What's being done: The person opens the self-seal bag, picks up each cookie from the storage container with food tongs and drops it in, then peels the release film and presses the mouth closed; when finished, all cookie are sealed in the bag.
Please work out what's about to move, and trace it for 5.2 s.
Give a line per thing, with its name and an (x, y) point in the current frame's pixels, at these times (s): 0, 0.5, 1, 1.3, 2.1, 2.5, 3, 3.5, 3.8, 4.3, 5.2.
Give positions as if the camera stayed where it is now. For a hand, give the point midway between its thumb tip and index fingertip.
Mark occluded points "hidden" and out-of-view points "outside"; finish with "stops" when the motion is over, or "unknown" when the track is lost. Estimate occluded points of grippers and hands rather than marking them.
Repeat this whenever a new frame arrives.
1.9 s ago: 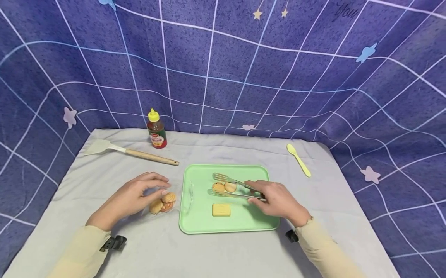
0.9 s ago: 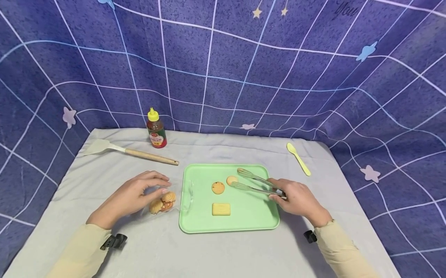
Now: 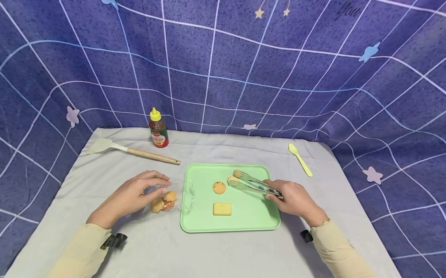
metal food tongs: (257, 186) (254, 186) (235, 189) (219, 195) (211, 190) (240, 189) (244, 190) (243, 190) (243, 191) (225, 197) (199, 194)
plain round cookie: (233, 181) (229, 182) (208, 189) (192, 197) (182, 195) stops
round chocolate chip cookie: (220, 188) (220, 188) (220, 188) (220, 188) (220, 188) (220, 188) (220, 188) (219, 187) (218, 187) (200, 196) (173, 195)
right hand: (260, 189) (257, 189) (240, 192) (224, 197) (215, 193) (243, 192) (248, 193) (248, 193) (247, 193) (232, 199) (206, 195)

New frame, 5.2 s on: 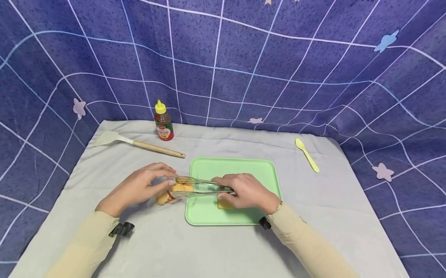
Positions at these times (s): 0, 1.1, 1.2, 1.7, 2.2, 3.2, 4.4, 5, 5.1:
metal food tongs: (203, 188) (254, 203) (254, 203) (254, 201) (238, 192) (199, 187) (301, 189) (295, 196) (295, 196)
rectangular yellow biscuit: (225, 205) (225, 205) (225, 205) (226, 200) (209, 193) (174, 189) stops
right hand: (210, 189) (257, 205) (258, 205) (258, 203) (242, 195) (207, 189) (302, 192) (258, 187) (234, 191)

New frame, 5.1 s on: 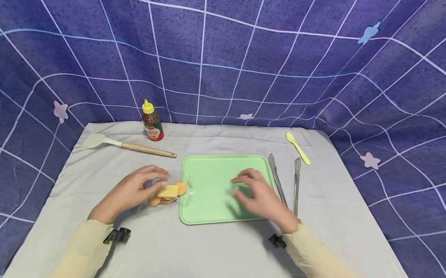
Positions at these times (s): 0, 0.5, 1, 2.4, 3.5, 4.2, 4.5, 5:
thin clear release film strip: hidden hidden hidden hidden (190, 180) (213, 228) (233, 246) (228, 247)
left hand: (163, 181) (159, 181) (175, 167) (178, 173) (171, 173) (170, 169) stops
right hand: (227, 188) (170, 201) (172, 207) (181, 173) (204, 183) (234, 234) (253, 239) (226, 210)

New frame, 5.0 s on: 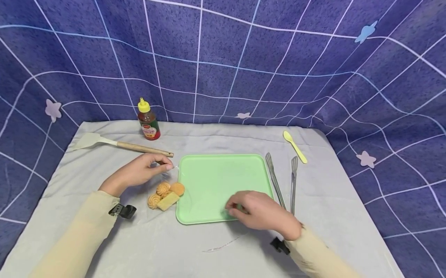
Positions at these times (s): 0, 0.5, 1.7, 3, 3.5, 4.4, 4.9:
rectangular yellow biscuit: (168, 201) (168, 201) (197, 149) hidden hidden hidden hidden
clear self-seal bag with cookies: (167, 193) (166, 193) (196, 129) (203, 167) (220, 124) (216, 127) (213, 116)
left hand: (168, 167) (165, 168) (167, 102) (187, 115) (180, 118) (184, 112) (176, 101)
right hand: (223, 210) (177, 204) (220, 127) (206, 143) (230, 101) (233, 102) (240, 97)

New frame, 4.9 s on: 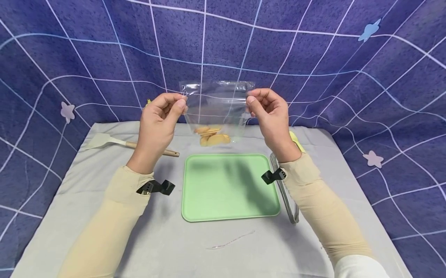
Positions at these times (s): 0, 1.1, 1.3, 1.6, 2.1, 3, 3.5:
clear self-seal bag with cookies: (217, 115) (216, 122) (217, 122) (218, 127) (217, 130) (216, 133) (203, 142)
left hand: (180, 101) (178, 101) (182, 105) (186, 109) (186, 110) (182, 112) (168, 124)
right hand: (243, 97) (246, 104) (244, 107) (243, 108) (241, 112) (241, 115) (229, 125)

